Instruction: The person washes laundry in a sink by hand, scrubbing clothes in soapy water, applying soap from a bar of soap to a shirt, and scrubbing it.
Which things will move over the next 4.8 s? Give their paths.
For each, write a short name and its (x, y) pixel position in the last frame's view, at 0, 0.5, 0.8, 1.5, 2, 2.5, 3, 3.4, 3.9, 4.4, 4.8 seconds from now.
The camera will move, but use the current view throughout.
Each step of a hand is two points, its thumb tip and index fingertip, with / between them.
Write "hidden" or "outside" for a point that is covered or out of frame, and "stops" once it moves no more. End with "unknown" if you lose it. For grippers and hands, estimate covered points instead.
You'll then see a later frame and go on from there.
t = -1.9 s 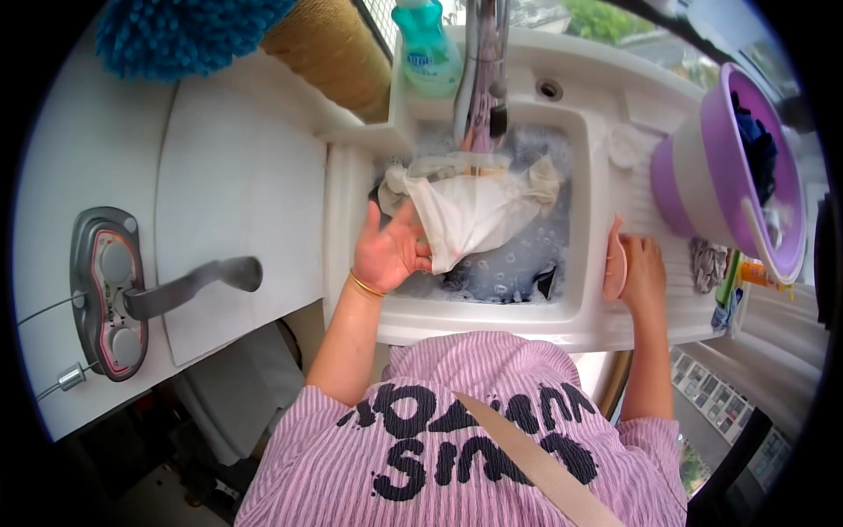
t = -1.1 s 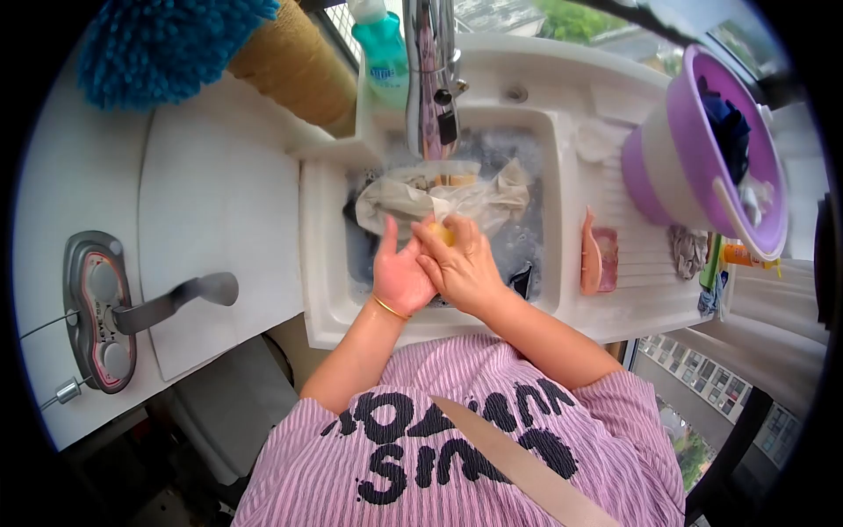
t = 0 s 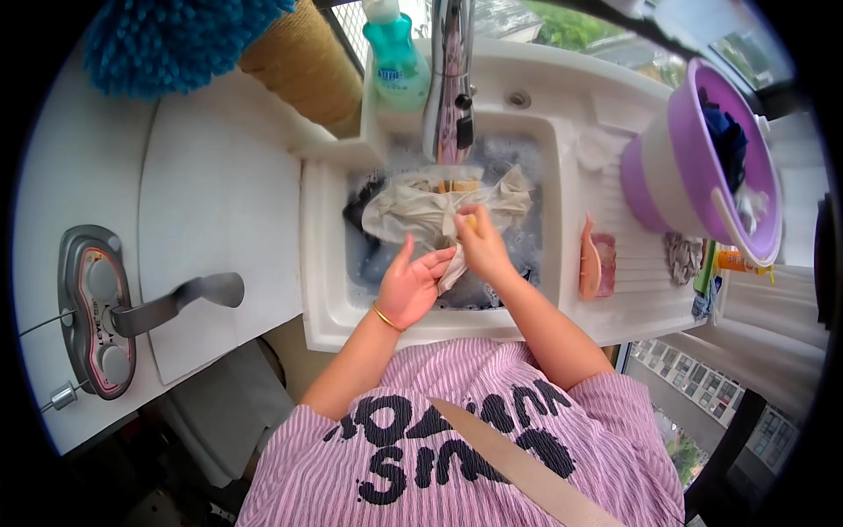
yellow bar of soap: (470, 221) (612, 244) (607, 266) hidden hidden hidden hidden hidden (604, 267) stops
left hand: (410, 237)/(460, 250) (401, 241)/(435, 242) (398, 242)/(429, 243) (389, 260)/(391, 250) (350, 404)/(350, 397) (365, 450)/(366, 442) (255, 454)/(248, 461) (289, 433)/(277, 436) (346, 434)/(345, 431) (422, 250)/(420, 236) (397, 220)/(405, 231)
right hand: (455, 222)/(459, 214) (621, 212)/(607, 205) (617, 239)/(614, 235) (583, 243)/(582, 242) (540, 261)/(539, 260) (501, 276)/(503, 271) (493, 278)/(495, 275) (480, 281)/(482, 277) (423, 267)/(424, 262) (436, 226)/(440, 224) (412, 217)/(417, 238)

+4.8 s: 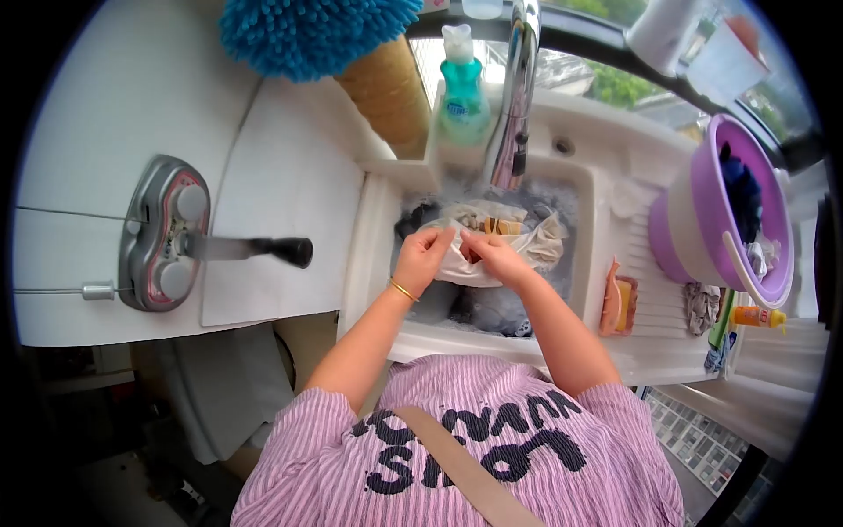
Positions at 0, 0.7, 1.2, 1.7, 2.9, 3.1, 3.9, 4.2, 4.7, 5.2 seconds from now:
white shirt: (487, 244) (489, 248) (481, 252) (486, 250) (441, 252) (460, 255) (476, 268) (480, 268) (523, 262) (503, 273)
left hand: (449, 234)/(455, 246) (451, 238)/(468, 246) (433, 233)/(448, 236) (459, 240)/(479, 240) (371, 233)/(395, 230) (392, 241)/(420, 239) (472, 260)/(490, 259) (473, 255)/(475, 262) (465, 314)/(449, 307) (427, 300)/(413, 287)
right hand: (463, 234)/(464, 254) (446, 247)/(454, 261) (478, 237)/(487, 256) (451, 258)/(461, 271) (510, 272)/(508, 256) (513, 249)/(506, 241) (482, 253)/(488, 261) (492, 280)/(478, 232) (642, 223)/(632, 210) (601, 265)/(605, 258)

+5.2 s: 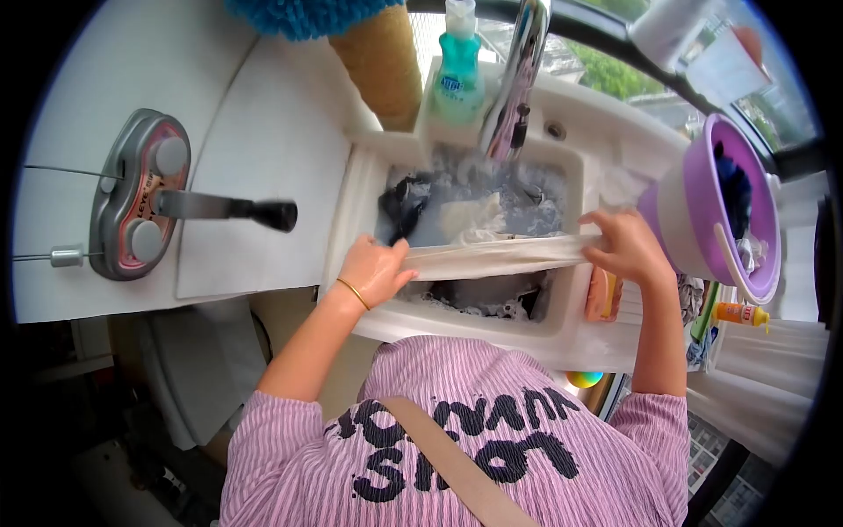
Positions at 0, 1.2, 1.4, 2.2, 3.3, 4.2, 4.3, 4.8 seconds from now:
white shirt: (490, 252) (485, 259) (488, 250) (478, 251) (466, 240) (487, 210) (476, 212) (478, 219)
left hand: (412, 276)/(397, 263) (458, 230)/(476, 234) (457, 230)/(472, 232) (449, 212)/(470, 217) (431, 221)/(426, 212) (412, 189)/(415, 181) (418, 197)/(419, 183) (431, 193)/(422, 198)
right hand: (594, 247)/(597, 241) (456, 231)/(459, 236) (446, 247)/(447, 246) (499, 197)/(502, 210) (504, 233)/(516, 227) (528, 182)/(537, 173) (521, 191)/(528, 177) (548, 212)/(549, 204)

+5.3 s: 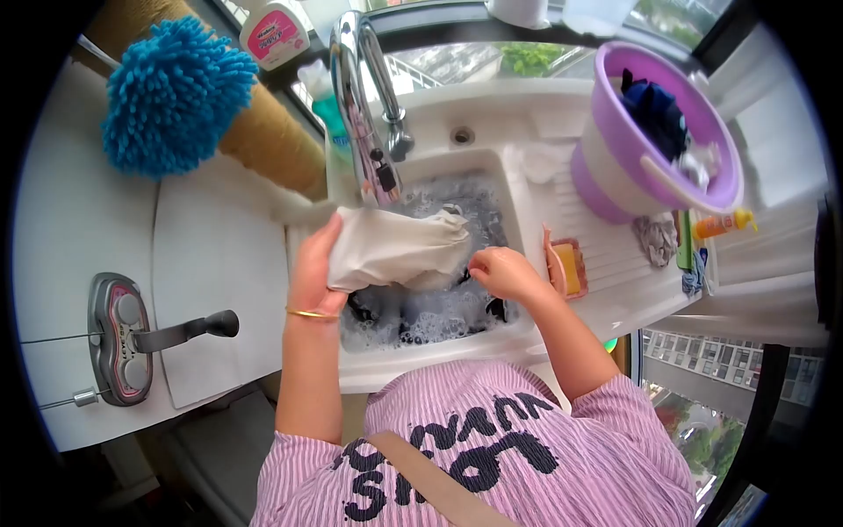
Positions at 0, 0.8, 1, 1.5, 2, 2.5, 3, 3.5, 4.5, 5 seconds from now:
white shirt: (399, 248) (395, 267) (390, 267) (381, 267) (357, 278) (356, 282) (389, 267) (401, 274) (399, 286) (385, 276)
left hand: (331, 215)/(356, 211) (347, 275)/(355, 275) (325, 253)/(334, 252) (318, 245)/(334, 238) (279, 276)/(302, 258) (307, 276)/(332, 263) (388, 250)/(410, 251) (389, 258)/(413, 256) (368, 259)/(401, 258) (361, 264)/(390, 257)
right hand: (479, 259)/(480, 254) (530, 167)/(522, 147) (535, 168)/(528, 151) (521, 162)/(518, 152) (388, 310)/(374, 286) (384, 253)/(375, 251) (392, 259)/(402, 268) (377, 293)/(387, 288) (412, 246)/(415, 244) (382, 288)/(384, 273)

